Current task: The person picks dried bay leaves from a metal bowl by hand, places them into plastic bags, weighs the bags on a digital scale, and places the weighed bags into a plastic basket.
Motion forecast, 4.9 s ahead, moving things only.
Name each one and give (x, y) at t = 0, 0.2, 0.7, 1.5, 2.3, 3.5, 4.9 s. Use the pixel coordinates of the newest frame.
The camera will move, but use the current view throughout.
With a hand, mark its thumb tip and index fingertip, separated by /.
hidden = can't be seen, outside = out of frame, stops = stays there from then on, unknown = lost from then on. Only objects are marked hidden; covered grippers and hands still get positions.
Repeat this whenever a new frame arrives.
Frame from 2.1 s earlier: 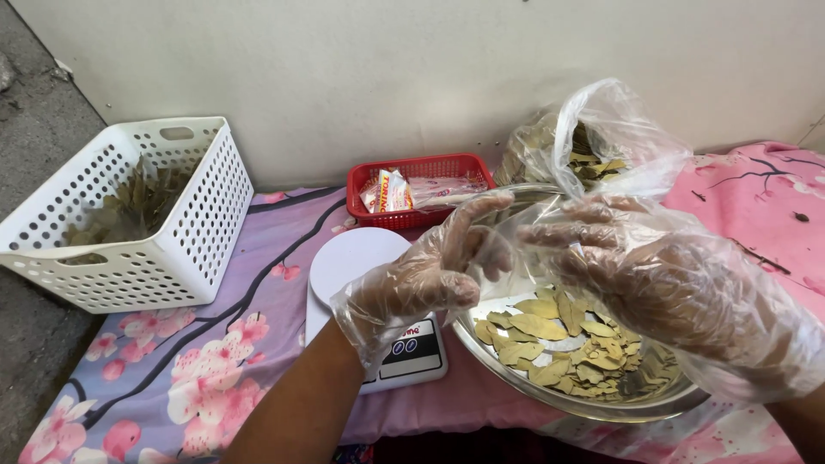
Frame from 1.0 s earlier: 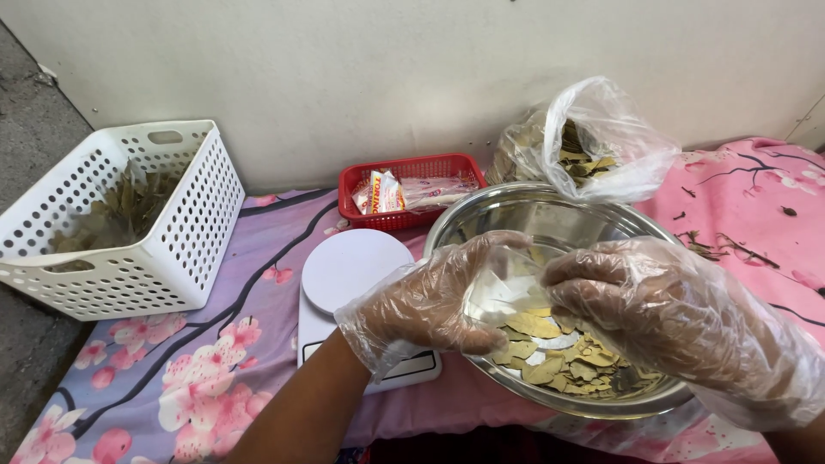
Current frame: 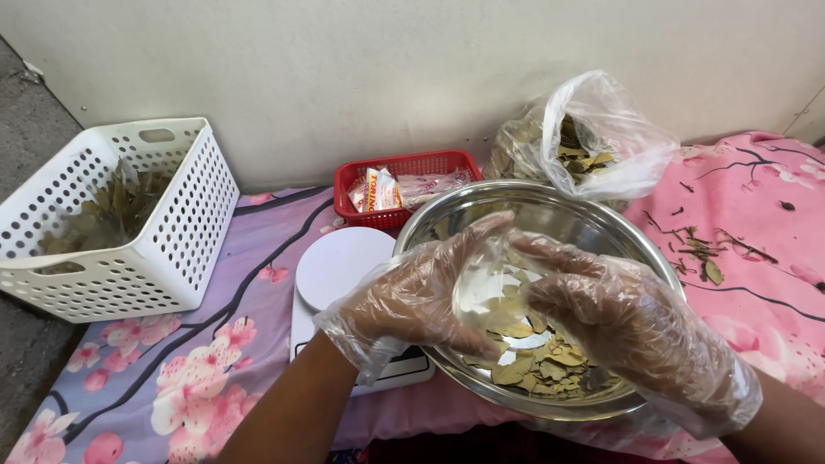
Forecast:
small clear plastic bag: (494, 284) (499, 270) (495, 271) (494, 260) stops
left hand: (493, 354)/(510, 214) (501, 338)/(509, 205) (489, 317)/(499, 208) (486, 312)/(491, 208) (490, 309)/(496, 207) stops
right hand: (528, 306)/(537, 300) (544, 287)/(536, 279) (616, 184)/(605, 185) (563, 149)/(552, 145) (557, 197)/(550, 180) (568, 124)/(577, 110) (556, 139)/(577, 131)

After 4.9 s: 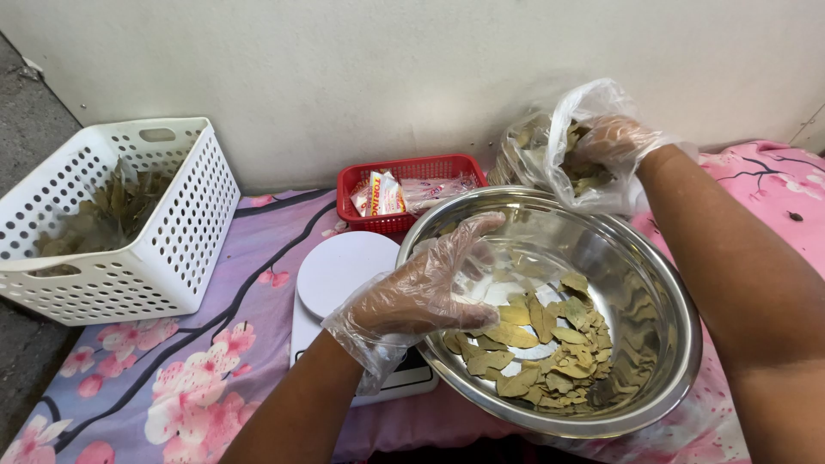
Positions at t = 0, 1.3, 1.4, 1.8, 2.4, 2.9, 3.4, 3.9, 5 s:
small clear plastic bag: (500, 271) (502, 271) (502, 271) (504, 271) (504, 273) (508, 271) (505, 271) (513, 306) (538, 334)
sprig of bay leaves: hidden hidden hidden hidden hidden hidden (607, 132) (559, 162) (535, 225)
left hand: (498, 319)/(506, 220) (497, 318)/(507, 225) (496, 318)/(507, 225) (506, 321)/(511, 220) (512, 319)/(516, 238) (508, 320)/(514, 222) (499, 318)/(509, 227) (496, 348)/(514, 220) (519, 221)/(530, 236)
right hand: (562, 146)/(583, 138) (598, 121)/(590, 102) (603, 127)/(602, 118) (583, 149)/(598, 143) (593, 129)/(596, 127) (574, 141)/(574, 144) (598, 124)/(594, 130) (581, 143)/(573, 146) (568, 237)/(566, 249)

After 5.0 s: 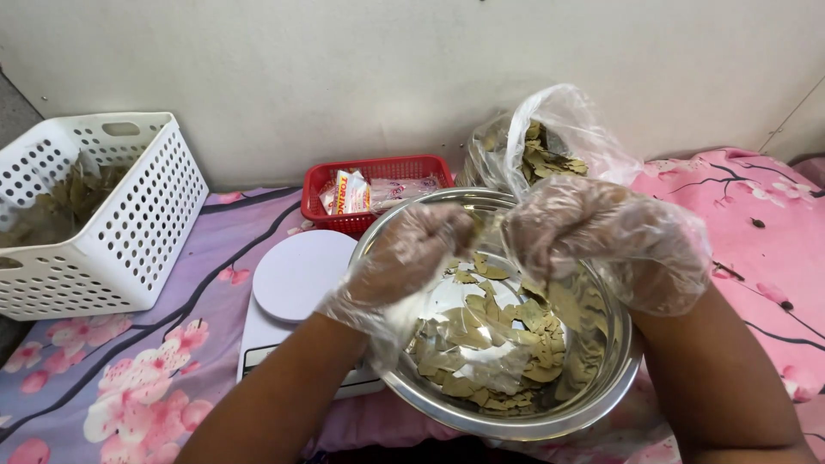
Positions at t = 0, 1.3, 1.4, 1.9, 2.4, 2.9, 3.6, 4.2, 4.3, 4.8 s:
small clear plastic bag: (480, 345) (480, 345) (480, 345) (480, 345) (480, 345) (480, 345) (480, 345) (487, 340) (486, 323) (483, 235)
sprig of bay leaves: (487, 229) (483, 242) (483, 250) (474, 232) (482, 253) (478, 248) (518, 208) (528, 205) (537, 203) (538, 217)
left hand: (472, 226)/(483, 240) (473, 233)/(480, 233) (472, 234)/(484, 235) (459, 234)/(467, 231) (471, 251)/(487, 244) (487, 271)/(505, 199) (450, 369)/(497, 298) (439, 310)/(460, 311) (445, 297)/(463, 295) (429, 236)/(450, 213)
right hand: (520, 242)/(517, 254) (508, 230)/(492, 228) (519, 253)/(505, 260) (663, 152)/(673, 147) (566, 212)/(532, 195) (495, 277)/(475, 264) (538, 223)/(511, 219) (540, 227)/(519, 225) (544, 224)/(525, 223) (550, 236)/(533, 234)

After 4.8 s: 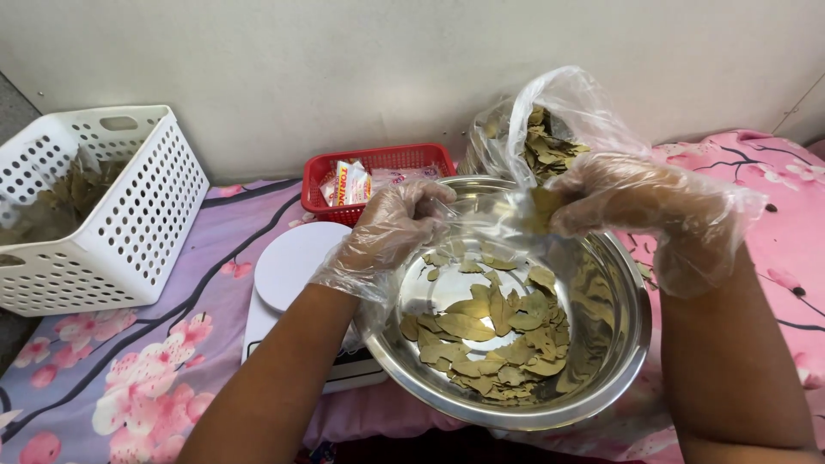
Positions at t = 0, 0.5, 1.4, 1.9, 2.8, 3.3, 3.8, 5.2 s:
small clear plastic bag: (487, 226) (492, 221) (497, 203) (491, 203) (456, 185) (456, 186) (456, 189) (471, 229)
sprig of bay leaves: (544, 206) (508, 226) (490, 211) (491, 219) (453, 225) (452, 224) (451, 228) (474, 268)
handful of dried bay leaves: hidden hidden hidden hidden hidden (450, 362) (472, 383) (545, 154)
left hand: (432, 227)/(453, 203) (445, 228)/(461, 204) (453, 202)/(451, 191) (439, 209)/(430, 203) (414, 210)/(403, 211) (417, 211)/(403, 215) (417, 212)/(404, 219) (425, 243)/(419, 234)
right hand: (556, 225)/(539, 224) (522, 200)/(510, 199) (529, 181)/(516, 157) (520, 190)/(501, 163) (522, 330)/(540, 309) (490, 360)/(496, 343) (494, 380)/(480, 367) (548, 184)/(523, 167)

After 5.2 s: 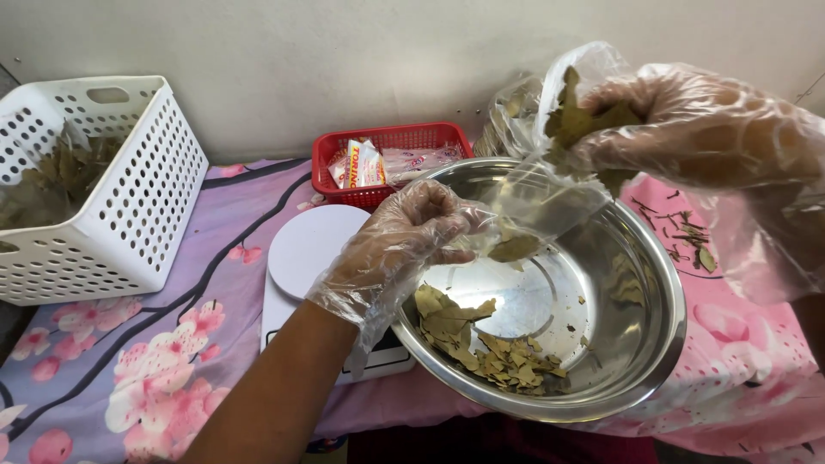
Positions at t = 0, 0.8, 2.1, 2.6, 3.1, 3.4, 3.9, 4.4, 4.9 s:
small clear plastic bag: (528, 206) (517, 192) (494, 167) (497, 171) (498, 174) (501, 176) (502, 187) (510, 204) (488, 158)
handful of dried bay leaves: (586, 129) (521, 206) (494, 187) (493, 190) (493, 193) (495, 193) (496, 206) (497, 223) (478, 191)
handful of dried bay leaves: (470, 338) (470, 338) (487, 364) (507, 365) (551, 367) (561, 335) (623, 129) (554, 163) (501, 138)
left hand: (462, 221)/(454, 212) (450, 209)/(440, 208) (431, 186)/(418, 188) (434, 192)/(415, 192) (436, 191)/(417, 195) (436, 192)/(416, 194) (438, 197)/(424, 199) (446, 199)/(434, 202) (425, 179)/(410, 185)
right hand: (590, 160)/(560, 143) (588, 96)/(571, 97) (463, 356)/(435, 355) (525, 395)/(472, 375) (584, 400)/(519, 382) (577, 346)/(532, 344) (625, 139)/(608, 123) (563, 167)/(582, 175) (519, 60)/(504, 48)

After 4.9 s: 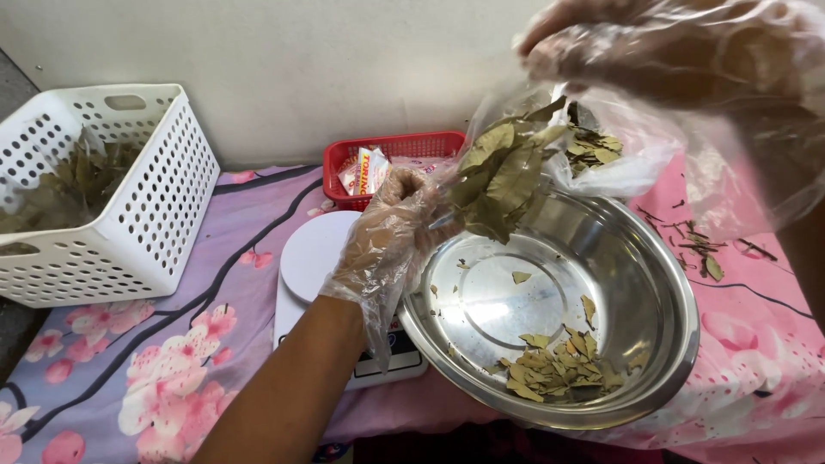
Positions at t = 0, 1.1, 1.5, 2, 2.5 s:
small clear plastic bag: (500, 168) (503, 169) (500, 259) (482, 291) (489, 282)
handful of dried bay leaves: (490, 200) (498, 182) (500, 281) (478, 315) (488, 294)
handful of dried bay leaves: (513, 148) (506, 165) (503, 262) (484, 294) (491, 282)
left hand: (438, 188)/(423, 193) (470, 199)/(450, 127) (470, 229)/(468, 234) (488, 240)/(483, 229) (488, 258)/(467, 251)
right hand: (533, 74)/(518, 63) (542, 152)/(532, 157) (545, 217)/(523, 214) (503, 264)/(506, 273) (504, 268)/(482, 262)

